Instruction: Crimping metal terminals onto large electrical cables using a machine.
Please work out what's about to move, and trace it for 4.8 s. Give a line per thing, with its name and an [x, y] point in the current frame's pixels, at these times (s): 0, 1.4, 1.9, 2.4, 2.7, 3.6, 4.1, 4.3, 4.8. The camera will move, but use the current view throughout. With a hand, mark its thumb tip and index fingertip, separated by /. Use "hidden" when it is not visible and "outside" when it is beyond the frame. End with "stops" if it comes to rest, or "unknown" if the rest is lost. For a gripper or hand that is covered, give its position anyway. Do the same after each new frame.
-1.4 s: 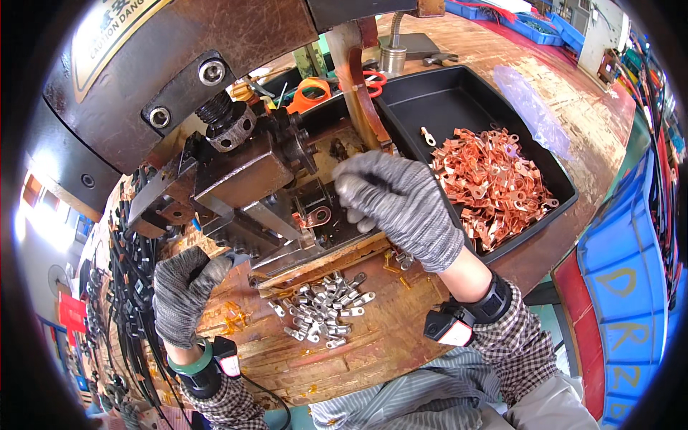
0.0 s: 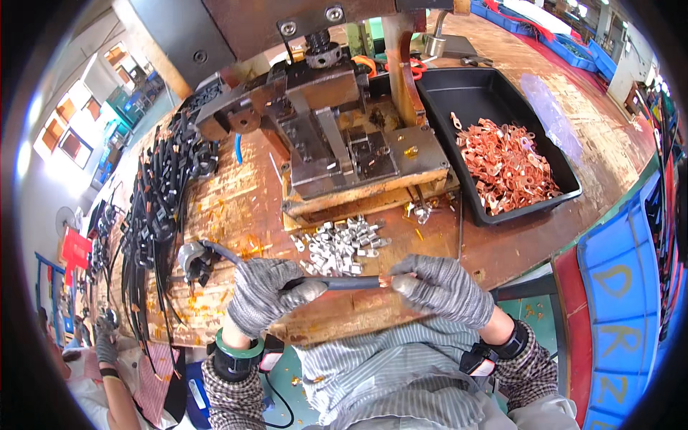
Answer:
thick black cable with clamp and crimped terminal: [306, 283] [265, 279] [280, 286] [432, 396] hidden hidden hidden hidden hidden
left hand: [320, 291]/[299, 287] [352, 293]/[346, 263] [198, 269]/[186, 260] [322, 368]/[295, 315] [369, 380]/[364, 306] [371, 311]/[379, 292] [366, 328]/[364, 304] [311, 326]/[309, 307] [198, 201]/[186, 182]
right hand: [395, 286]/[391, 282] [421, 296]/[414, 302] [441, 300]/[429, 293] [353, 362]/[328, 300] [625, 312]/[601, 284] unknown

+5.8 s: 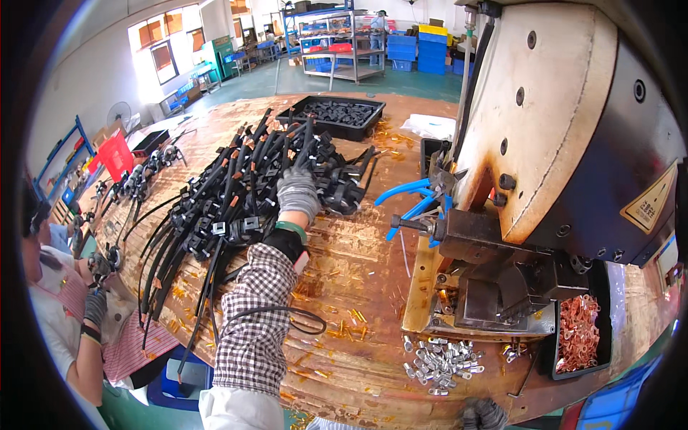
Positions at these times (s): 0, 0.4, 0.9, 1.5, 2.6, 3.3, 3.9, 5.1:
bunch of thick black cables with clamps: [326, 181] [331, 181] [332, 177] [332, 184] [366, 282] [339, 297] [332, 305] [306, 299]
left hand: [310, 192]/[303, 170] [310, 192]/[298, 174] [314, 196]/[309, 162] [312, 196]/[309, 163] [316, 323]/[302, 268] [291, 334]/[275, 301] [275, 364]/[265, 349] [210, 414]/[225, 410]

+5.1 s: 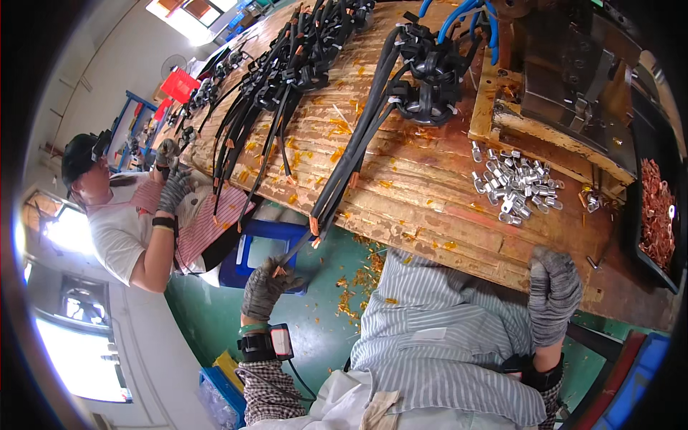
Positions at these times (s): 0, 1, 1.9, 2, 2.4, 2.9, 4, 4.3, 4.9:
bunch of thick black cables with clamps: [371, 118] [371, 113] [392, 144] [394, 144] [396, 154] [389, 161] [377, 169] [378, 165] [377, 162]
left hand: [266, 262]/[283, 259] [248, 249]/[265, 255] [333, 321]/[342, 313] [339, 324]/[347, 314] [354, 320]/[354, 313] [355, 340]/[358, 333] [335, 327]/[342, 345] [333, 318]/[345, 311] [318, 287]/[315, 275]
right hand: [538, 266]/[539, 256] [535, 266]/[538, 255] [369, 307]/[365, 298] [359, 300]/[355, 296] [350, 285]/[360, 295] [353, 281]/[371, 293] [336, 279]/[350, 294] [337, 280]/[350, 294] [338, 294]/[358, 299]

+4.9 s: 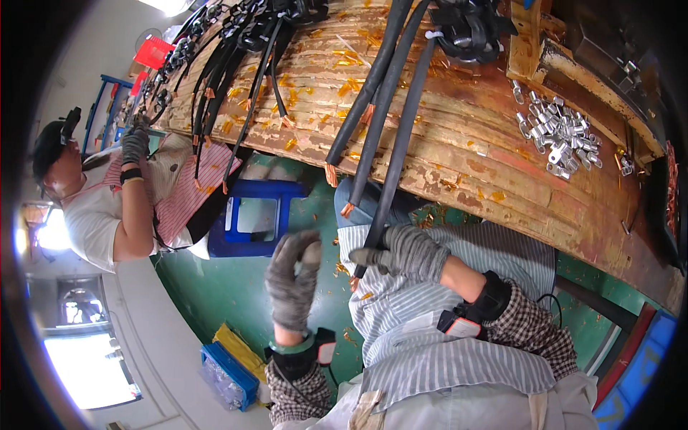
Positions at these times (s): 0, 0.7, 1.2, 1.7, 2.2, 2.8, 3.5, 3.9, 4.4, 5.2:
bunch of thick black cables with clamps: [392, 97] [403, 70] [391, 69] [393, 61] [405, 36] [403, 34] [399, 40] [394, 41] stops
left hand: [326, 252]/[320, 238] [354, 222]/[348, 224] [349, 217]/[342, 227] [324, 172]/[332, 181] [310, 199]/[316, 191] [295, 165]/[303, 205] [310, 209]/[299, 204] [310, 178]/[294, 181] [319, 185]/[311, 178] [295, 181]/[316, 199]
right hand: [352, 260]/[372, 263] [352, 201]/[349, 210] [349, 194]/[352, 197] [358, 238]/[370, 234] [315, 108]/[319, 135] [319, 133]/[319, 155] [319, 123]/[322, 148] [312, 131]/[313, 150] [316, 131]/[318, 150] [310, 132]/[311, 148]

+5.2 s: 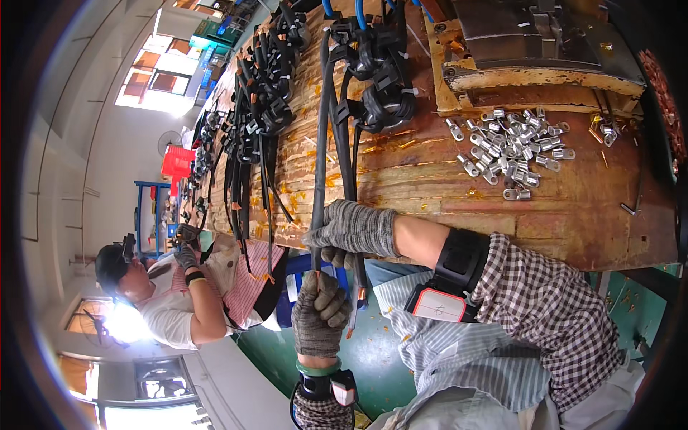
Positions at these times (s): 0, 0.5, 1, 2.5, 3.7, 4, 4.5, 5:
bunch of thick black cables with clamps: [339, 134] [340, 124] [343, 120] [341, 125] [344, 132] [339, 128] [334, 137] [341, 135]
left hand: [308, 274]/[323, 284] [328, 295]/[336, 306] [352, 225]/[331, 193] [294, 198]/[291, 193] [325, 209]/[338, 234] [299, 246]/[322, 267] [341, 221]/[326, 214] [294, 231]/[302, 235]
right hand: [305, 239]/[313, 247] [319, 141]/[332, 182] [338, 126]/[339, 154] [331, 165]/[364, 168] [318, 189]/[327, 190] [313, 181]/[321, 190] [313, 190]/[325, 194] [321, 176]/[345, 195]

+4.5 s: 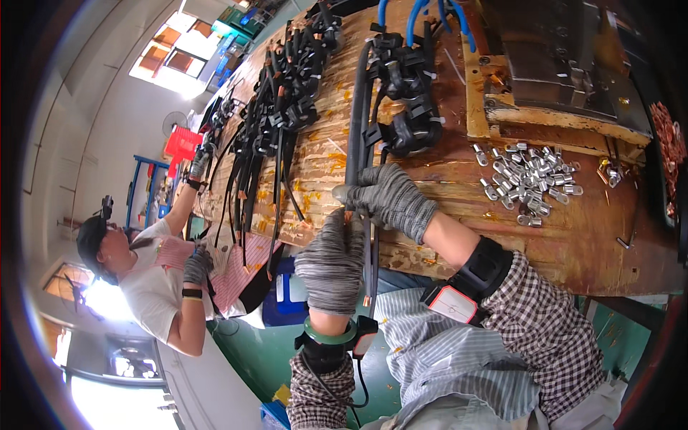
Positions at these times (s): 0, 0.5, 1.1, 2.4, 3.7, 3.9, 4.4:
black clamp cable with thin leads: hidden [283, 149] [285, 152] [292, 169] [292, 173] stops
left hand: [357, 226]/[343, 218] [305, 231]/[312, 236] [286, 207]/[292, 210] [304, 249]/[312, 268] [311, 261]/[318, 263] [303, 273]/[313, 269] [318, 266]/[323, 266]
right hand: [336, 192]/[345, 198] [347, 181]/[364, 203] [337, 182]/[358, 212] [341, 188]/[358, 210] stops

